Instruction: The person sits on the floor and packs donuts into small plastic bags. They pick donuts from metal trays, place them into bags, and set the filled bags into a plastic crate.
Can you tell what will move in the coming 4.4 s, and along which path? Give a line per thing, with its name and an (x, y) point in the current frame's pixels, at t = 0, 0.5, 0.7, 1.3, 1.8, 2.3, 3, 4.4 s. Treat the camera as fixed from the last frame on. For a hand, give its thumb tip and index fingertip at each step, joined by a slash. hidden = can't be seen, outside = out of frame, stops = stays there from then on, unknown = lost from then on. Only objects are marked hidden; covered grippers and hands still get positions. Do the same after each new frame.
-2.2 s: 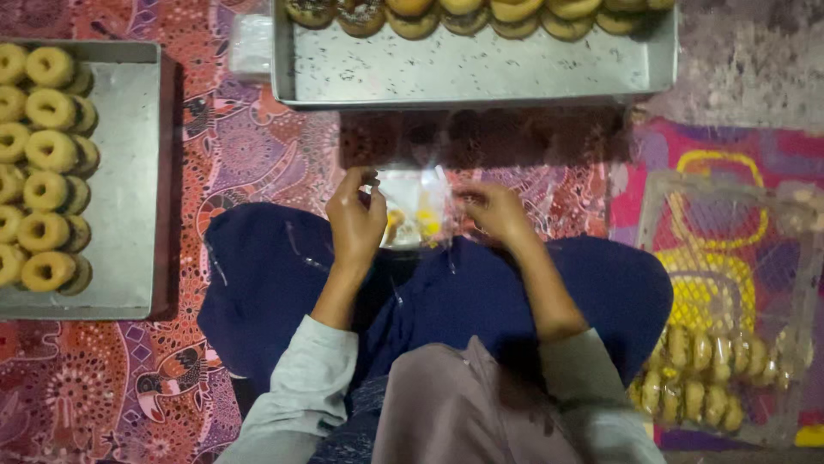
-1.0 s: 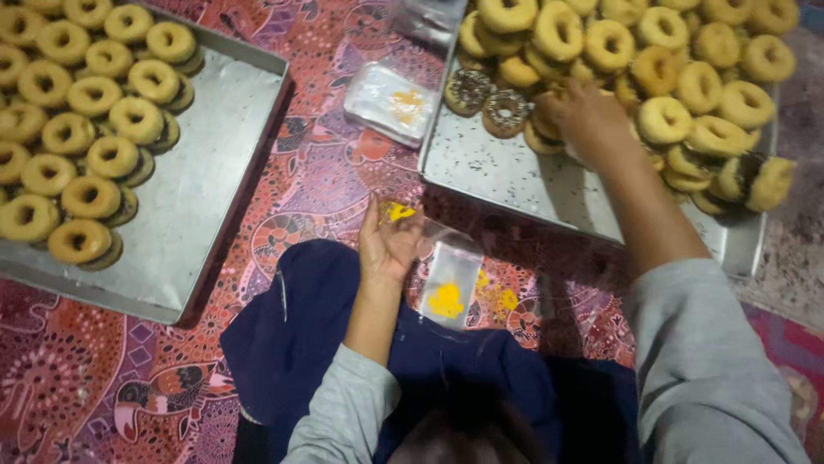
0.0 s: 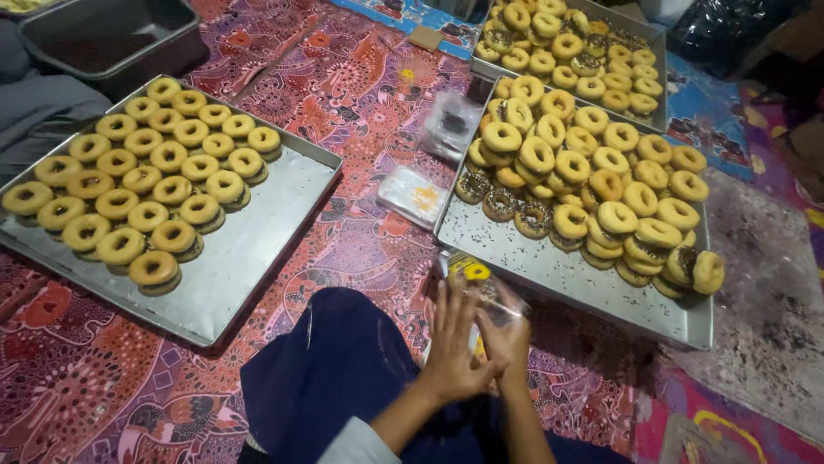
clear plastic bag with yellow logo: (479, 285) (399, 290) (396, 295) (405, 270) (394, 265) (393, 265) (539, 267) hidden
chocolate sprinkle donut: (469, 277) (398, 297) (394, 307) (396, 283) (390, 275) (393, 269) (541, 266) hidden
clear plastic bag with yellow logo: hidden hidden hidden hidden hidden hidden (494, 255) (522, 256)
left hand: (507, 357)/(469, 293) (389, 270)/(398, 270) (388, 270)/(394, 266) (380, 268)/(384, 258) (389, 269)/(390, 254) (359, 270)/(365, 272) (507, 227)/(496, 212) (519, 234)/(521, 218)
right hand: (476, 307)/(491, 280) (422, 286)/(413, 280) (410, 287)/(407, 276) (442, 273)/(442, 257) (428, 286)/(430, 257) (422, 258)/(420, 259) (560, 267)/(550, 270) (541, 241)/(542, 232)

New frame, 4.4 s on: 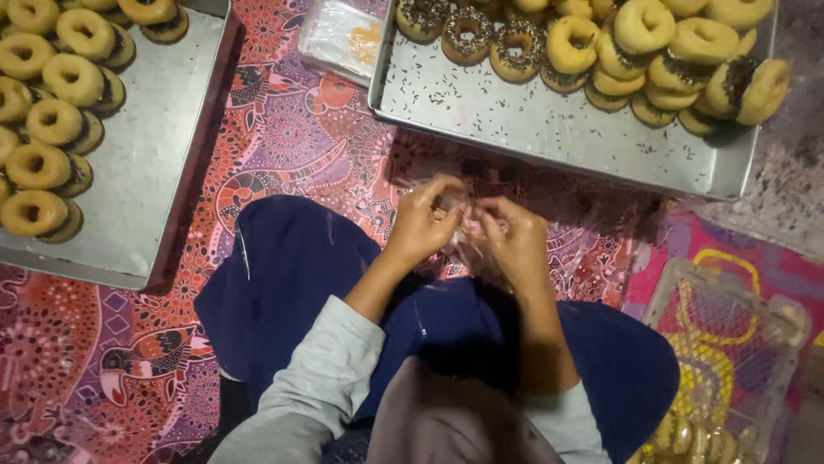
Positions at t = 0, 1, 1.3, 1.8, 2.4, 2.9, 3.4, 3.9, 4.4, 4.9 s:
clear plastic bag with yellow logo: (463, 229) (461, 202) (446, 221) (463, 197) (439, 212) (411, 177) (435, 137) (349, 163) (319, 150) (366, 156)
chocolate sprinkle donut: (422, 15) (422, 15) (422, 15) (422, 15) (422, 15) (422, 15) (422, 15) (421, 36) (375, 156) (363, 174)
left hand: (457, 205)/(458, 187) (437, 174)/(439, 173) (442, 193)/(438, 185) (466, 219)/(449, 167) (435, 196)/(435, 185) (426, 193)/(428, 185) (417, 180)/(437, 143) (308, 149)/(307, 140) (272, 146)/(289, 135) (363, 187)/(371, 162)
right hand: (483, 209)/(483, 198) (456, 263)/(461, 239) (463, 199)/(482, 165) (481, 168)/(493, 140) (461, 188)/(455, 175) (432, 193)/(423, 158) (415, 169)/(410, 129) (428, 76)/(460, 8) (397, 187)/(412, 146) (388, 181)/(398, 137)

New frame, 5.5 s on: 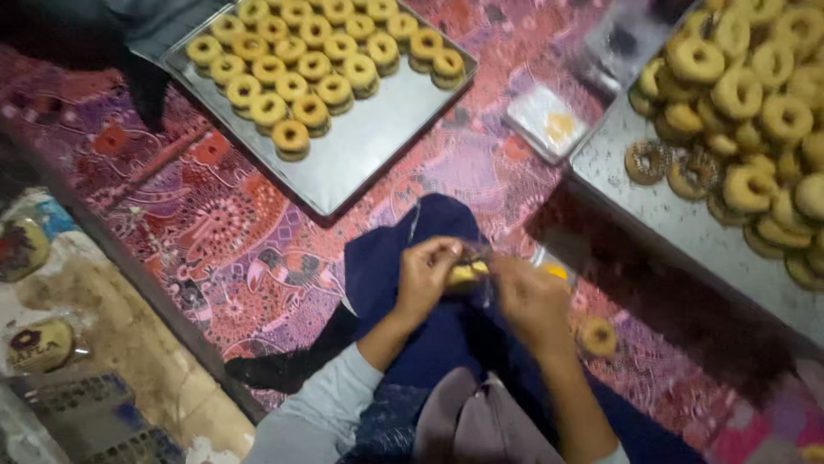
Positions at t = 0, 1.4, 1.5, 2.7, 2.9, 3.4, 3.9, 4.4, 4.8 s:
clear plastic bag with yellow logo: (471, 272) (471, 284) (474, 275) (484, 272) (559, 301) (581, 320) (601, 336) stops
chocolate sprinkle donut: (466, 273) (474, 291) (477, 282) (489, 271) (562, 301) (584, 319) (602, 335) stops
clear plastic bag with yellow logo: (545, 333) (545, 333) (545, 333) (545, 333) (540, 331) (532, 328) (540, 323) (567, 310) (576, 304)
left hand: (458, 248)/(466, 249) (450, 261)/(453, 262) (447, 256)/(449, 258) (460, 265)/(453, 270) (539, 291)/(534, 286) (526, 301)/(532, 293) (528, 296)/(533, 293) (578, 284)/(583, 281) (569, 288)/(574, 259)
right hand: (485, 273)/(487, 265) (494, 272)/(482, 265) (502, 266)/(489, 258) (499, 285)/(499, 282) (561, 295)/(566, 285) (601, 299)/(618, 291) (564, 295)/(579, 282) (584, 294)/(575, 277) (595, 300)/(612, 281)

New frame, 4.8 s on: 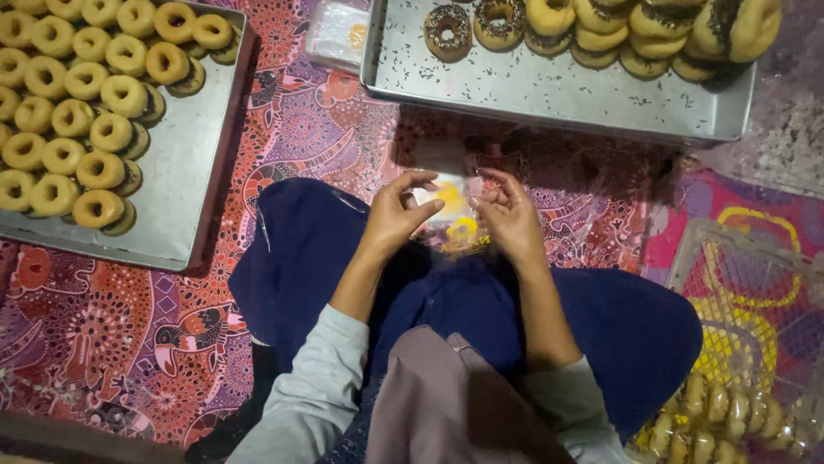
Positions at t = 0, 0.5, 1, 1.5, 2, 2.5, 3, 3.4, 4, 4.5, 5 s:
clear plastic bag with yellow logo: (456, 219) (442, 218) (427, 181) (389, 183) (353, 159) (340, 153) (380, 149) (325, 246) (314, 285) (321, 294) (299, 267)
chocolate sprinkle donut: (448, 32) (448, 32) (448, 32) (448, 32) (432, 48) (368, 168) (375, 144) (328, 247) (314, 297) (326, 298) (303, 275)
left hand: (441, 209)/(435, 176) (428, 195)/(428, 190) (414, 190)/(413, 181) (377, 147)/(372, 136) (314, 144)/(332, 143) (313, 141)/(336, 126) (400, 191)/(364, 149) (344, 253)/(344, 246) (302, 259)/(322, 260) (330, 265)/(333, 254) (299, 264)/(308, 254)
right hand: (475, 204)/(483, 176) (460, 204)/(473, 169) (444, 212)/(438, 194) (401, 192)/(397, 168) (423, 77)/(451, 34) (380, 191)/(391, 152) (398, 173)/(414, 135) (361, 247)/(354, 232) (333, 282)/(335, 282) (330, 269)/(310, 250) (387, 259)/(384, 237)

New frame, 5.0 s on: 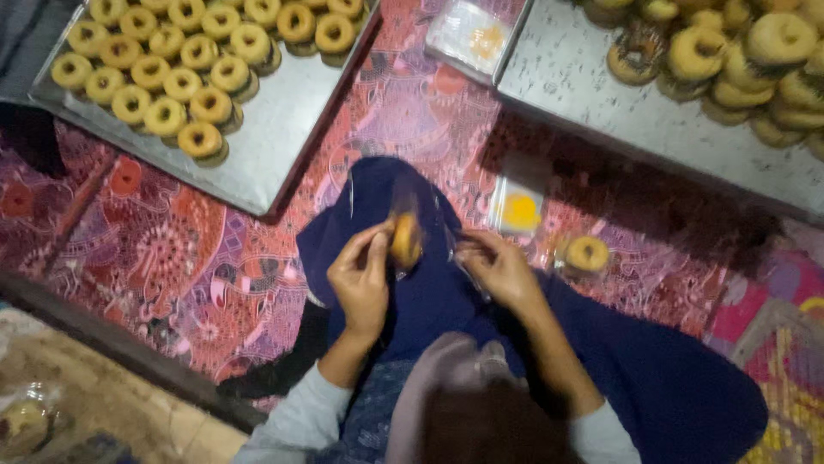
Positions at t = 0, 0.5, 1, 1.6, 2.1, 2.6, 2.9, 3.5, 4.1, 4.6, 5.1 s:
clear plastic bag with yellow logo: (407, 232) (409, 242) (418, 234) (608, 240) (650, 244) outside outside outside outside outside outside
chocolate sprinkle donut: (406, 241) (408, 256) (416, 234) (604, 241) (642, 243) outside outside outside outside outside outside
left hand: (392, 229)/(401, 221) (374, 225)/(396, 225) (389, 236)/(384, 249) (584, 229)/(582, 228) (596, 239)/(599, 231) (583, 241)/(579, 238) (573, 246)/(574, 240) (626, 355)/(647, 337) (446, 193)/(449, 179) (480, 228)/(477, 213) (470, 233)/(476, 212)
right hand: (462, 246)/(463, 223) (430, 234)/(418, 229) (429, 239)/(436, 245) (609, 236)/(612, 227) (598, 247)/(623, 225) outside outside (608, 420)/(633, 388) outside outside outside

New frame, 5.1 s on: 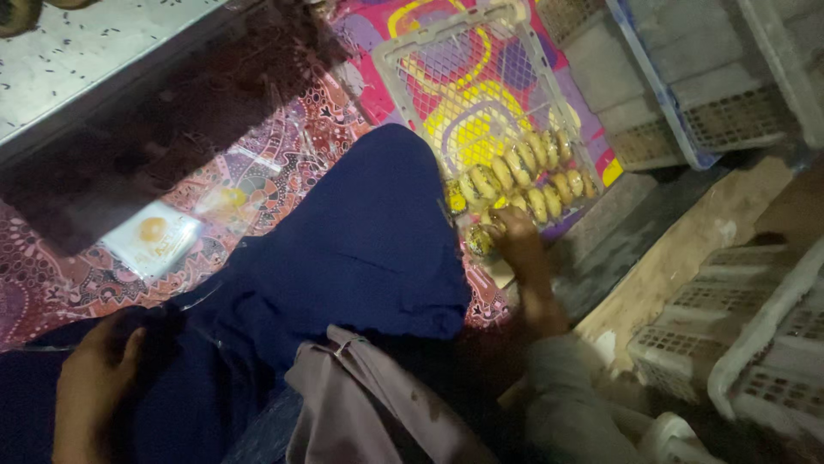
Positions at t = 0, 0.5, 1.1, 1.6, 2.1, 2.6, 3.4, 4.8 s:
left hand: (141, 330)/(127, 309) (142, 323)/(127, 303) (143, 322)/(130, 302) (144, 322)/(131, 300) (141, 329)/(131, 307) (135, 324)/(124, 305) (156, 337)/(140, 320) (188, 335)/(182, 311)
right hand: (489, 221)/(492, 206) (461, 219)/(458, 194) (488, 185)/(486, 171) (501, 176)/(516, 157) (447, 188)/(438, 163) (457, 165)/(472, 144) (566, 128)/(565, 131) (474, 219)/(471, 194)

